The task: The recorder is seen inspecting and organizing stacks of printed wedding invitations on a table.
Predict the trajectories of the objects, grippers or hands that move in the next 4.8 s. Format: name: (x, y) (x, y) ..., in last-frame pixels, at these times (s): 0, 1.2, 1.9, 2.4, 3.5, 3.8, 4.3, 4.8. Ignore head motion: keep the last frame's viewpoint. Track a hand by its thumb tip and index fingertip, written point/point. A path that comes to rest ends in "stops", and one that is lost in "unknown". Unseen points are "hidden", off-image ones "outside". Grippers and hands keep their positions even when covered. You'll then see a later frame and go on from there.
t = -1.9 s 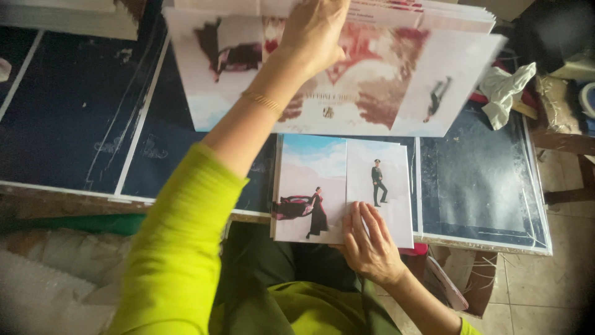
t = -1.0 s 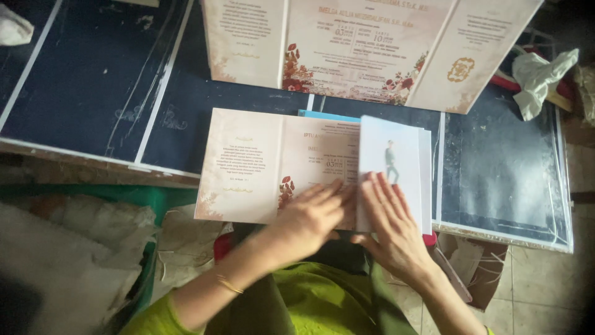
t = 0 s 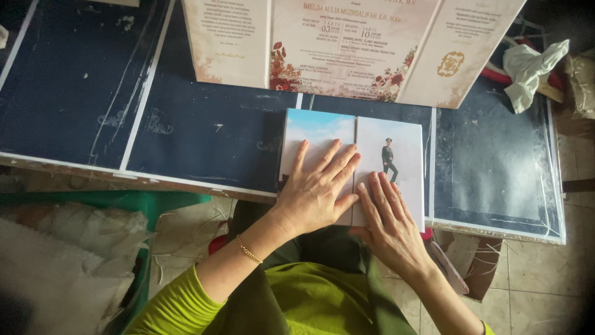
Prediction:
gatefold wedding invitation: (346, 35) (356, 163) (356, 176) (358, 173) (356, 180) hidden hidden hidden
gatefold wedding invitation: hidden (352, 31) (352, 31) (352, 31) (361, 140) (363, 173) (351, 175) (356, 180)
left hand: (356, 199)/(356, 156) (277, 172)/(257, 106) (357, 192)/(359, 147) (355, 182)/(353, 144) unknown
right hand: (348, 232)/(363, 184) (331, 229)/(347, 202) (406, 255)/(416, 238) (345, 237)/(371, 178) (340, 239)/(360, 187) (346, 237)/(354, 206) (454, 265)/(467, 205) (343, 258)/(364, 185)

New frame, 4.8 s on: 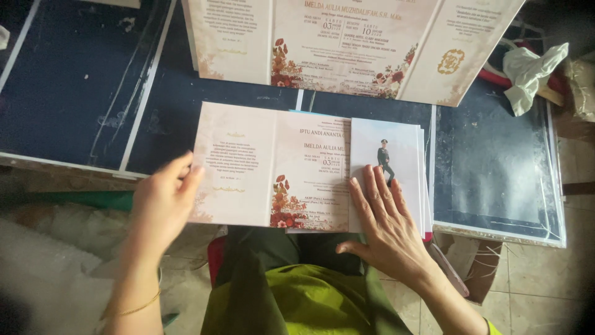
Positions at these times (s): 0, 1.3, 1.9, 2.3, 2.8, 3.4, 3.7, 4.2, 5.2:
gatefold wedding invitation: (346, 33) hidden (343, 54) (351, 163) (349, 161) (344, 167) (345, 165) (345, 165) (347, 169)
gatefold wedding invitation: hidden hidden (339, 27) (339, 27) (339, 27) (339, 27) (339, 27) (339, 27) (340, 109)
right hand: (336, 252)/(356, 178) (327, 234)/(342, 187) (325, 233)/(341, 186) (344, 235)/(354, 216) (367, 236)/(388, 173) (332, 235)/(352, 177) (336, 227)/(355, 175) (331, 225)/(344, 177) (317, 234)/(335, 175)

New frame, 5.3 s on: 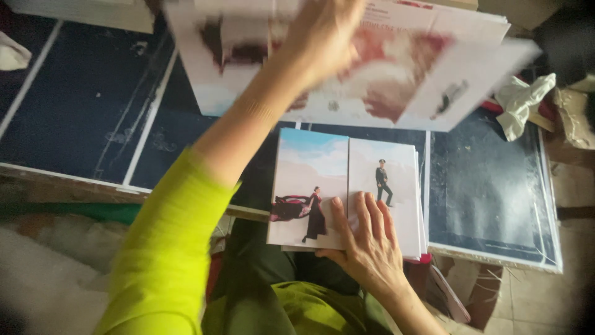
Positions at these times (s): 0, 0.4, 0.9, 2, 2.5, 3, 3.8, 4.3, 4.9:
gatefold wedding invitation: (341, 146) (341, 183) (342, 185) (340, 179) (346, 179) (346, 179) hidden hidden hidden
gatefold wedding invitation: (381, 16) (381, 16) (381, 16) (381, 16) (350, 51) (360, 72) (343, 180) (335, 176) (336, 183)
right hand: (318, 256)/(336, 199) (371, 254)/(368, 239) (384, 249)/(380, 190) (333, 258)/(356, 190) (325, 241)/(336, 203) (322, 245)/(330, 204) (432, 223)/(446, 200) (334, 254)/(360, 188) (333, 253)/(359, 190)

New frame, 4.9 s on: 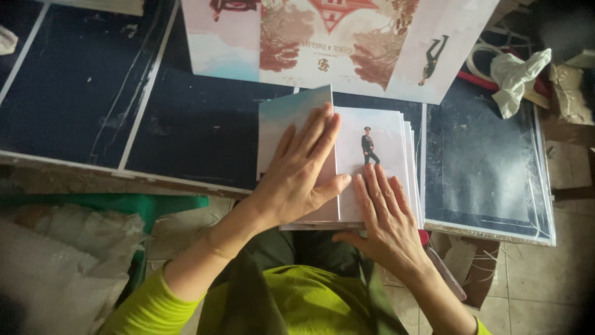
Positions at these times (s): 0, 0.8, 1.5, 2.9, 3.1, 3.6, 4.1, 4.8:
gatefold wedding invitation: (331, 33) (331, 33) (331, 33) (337, 171) (341, 173) (337, 177) (334, 175) (334, 170)
left hand: (346, 177)/(329, 115) (343, 179)/(343, 136) (339, 175)/(344, 139) (313, 216)/(343, 201) (319, 222)/(346, 205) (172, 176)/(167, 157) (342, 183)/(337, 132) (324, 35)/outside
right hand: (334, 239)/(360, 175) (342, 220)/(346, 183) (328, 230)/(337, 191) (462, 229)/(461, 216) (447, 244)/(448, 227) (334, 256)/(352, 190) (333, 244)/(355, 185) (330, 226)/(331, 203)

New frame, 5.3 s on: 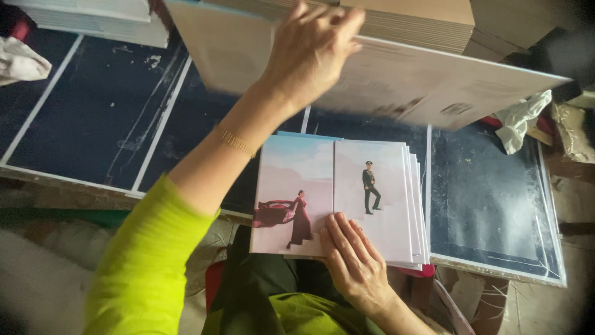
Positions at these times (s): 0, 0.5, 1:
gatefold wedding invitation: (349, 79) (335, 186) (331, 189)
left hand: (358, 42)/(349, 28) (324, 133)/(313, 134) (327, 137)/(315, 132)
right hand: (324, 251)/(325, 228) (382, 275)/(402, 250) (331, 279)/(360, 197)

